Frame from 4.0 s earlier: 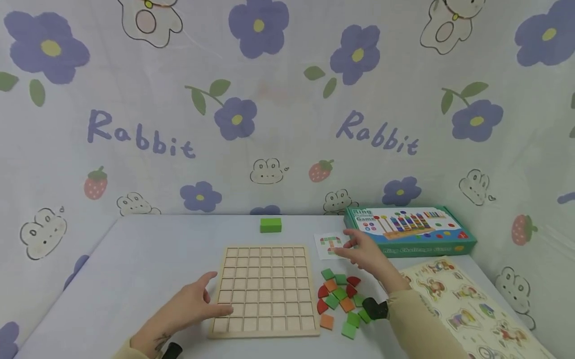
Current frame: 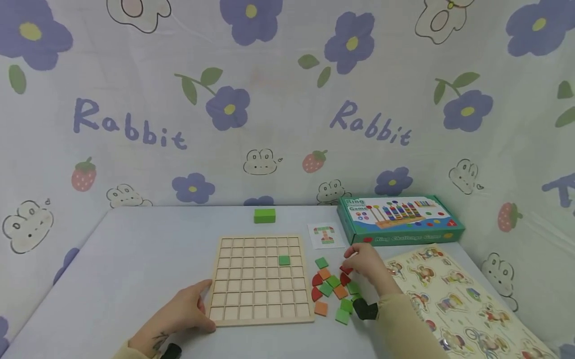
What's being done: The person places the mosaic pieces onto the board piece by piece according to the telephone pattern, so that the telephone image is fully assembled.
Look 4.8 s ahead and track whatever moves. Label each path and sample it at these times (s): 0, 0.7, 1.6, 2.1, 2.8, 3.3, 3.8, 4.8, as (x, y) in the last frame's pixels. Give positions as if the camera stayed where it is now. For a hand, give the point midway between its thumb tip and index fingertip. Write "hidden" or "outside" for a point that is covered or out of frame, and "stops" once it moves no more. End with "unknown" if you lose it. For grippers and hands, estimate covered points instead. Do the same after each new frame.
red quarter-circle tile: (346, 269) (345, 267) (283, 247) stops
lime green square tile: (355, 298) (355, 298) (355, 298) (355, 298) (357, 300) (358, 301) (358, 298) (280, 245)
right hand: (343, 253) (347, 261) (292, 240) (290, 244) (319, 232) (357, 282) (361, 294) (287, 241)

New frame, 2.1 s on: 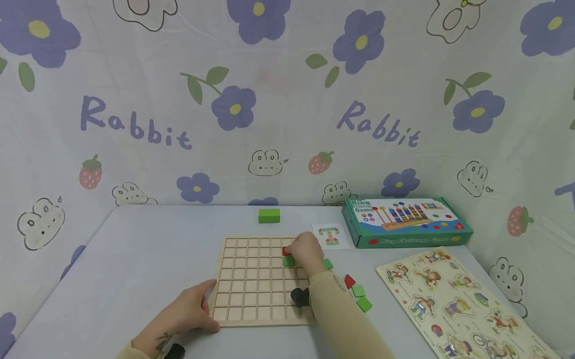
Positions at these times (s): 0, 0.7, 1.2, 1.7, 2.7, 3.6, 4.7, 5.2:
lime green square tile: (364, 304) (364, 305) (364, 305) (364, 301) (285, 246) (276, 251) stops
right hand: (295, 244) (325, 234) (362, 285) (366, 297) (292, 242) (285, 245) (361, 282) (360, 279)

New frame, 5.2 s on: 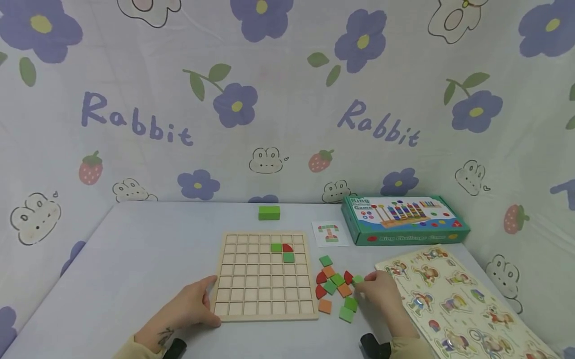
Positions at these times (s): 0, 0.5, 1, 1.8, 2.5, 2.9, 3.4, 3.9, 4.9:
pale green square tile: (358, 280) (299, 234) (268, 242) (263, 247) stops
green square tile: (325, 261) (325, 261) (325, 261) (325, 261) (325, 261) (325, 261) (325, 261) (326, 260) (266, 236)
right hand: (359, 275) (306, 231) (276, 237) (274, 240) (314, 222) (337, 241) (331, 254) (330, 254) (276, 233)

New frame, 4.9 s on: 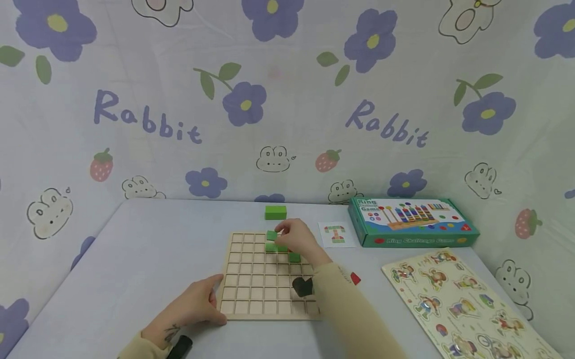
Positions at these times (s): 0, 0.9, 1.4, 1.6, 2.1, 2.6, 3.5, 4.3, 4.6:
green square tile: (272, 235) (259, 247) stops
red quarter-circle tile: (356, 278) (356, 278) (356, 278) (356, 278) (354, 279) (352, 278) (295, 234) (247, 245) (247, 247)
right hand: (282, 232) (270, 240) (298, 223) (325, 230) (353, 261) (352, 269) (303, 227) (259, 236) (259, 237)

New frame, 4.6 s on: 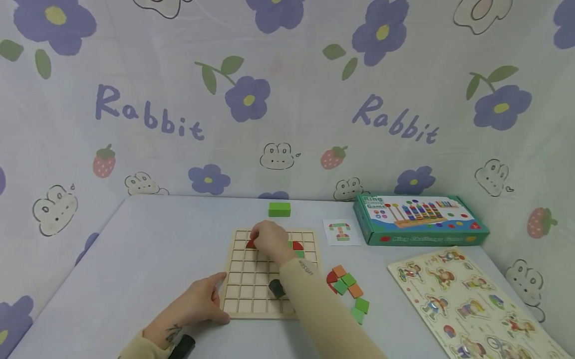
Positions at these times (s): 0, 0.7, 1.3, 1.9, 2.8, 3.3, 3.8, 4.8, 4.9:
lime green square tile: (362, 305) (362, 305) hidden hidden (362, 305) (356, 288) (293, 252) (249, 253) (249, 253)
right hand: (263, 234) (262, 237) (274, 229) (341, 235) (364, 298) (356, 279) (299, 246) (262, 249) (261, 249)

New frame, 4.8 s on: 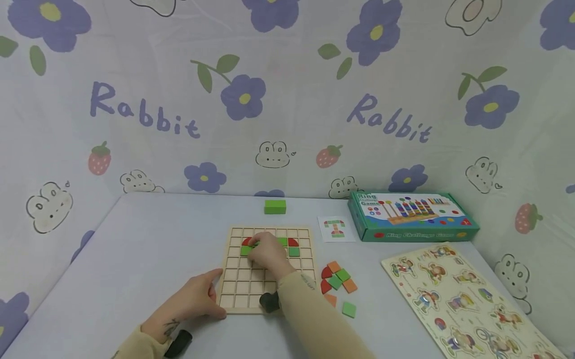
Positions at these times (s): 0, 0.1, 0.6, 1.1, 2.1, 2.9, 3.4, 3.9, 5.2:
orange square tile: (350, 285) (350, 285) (350, 285) (350, 285) (350, 285) (349, 286) (351, 285) (314, 246) (269, 251)
right hand: (258, 246) (257, 246) (261, 237) (309, 235) (355, 288) (354, 282) (354, 280) (321, 244) (280, 246)

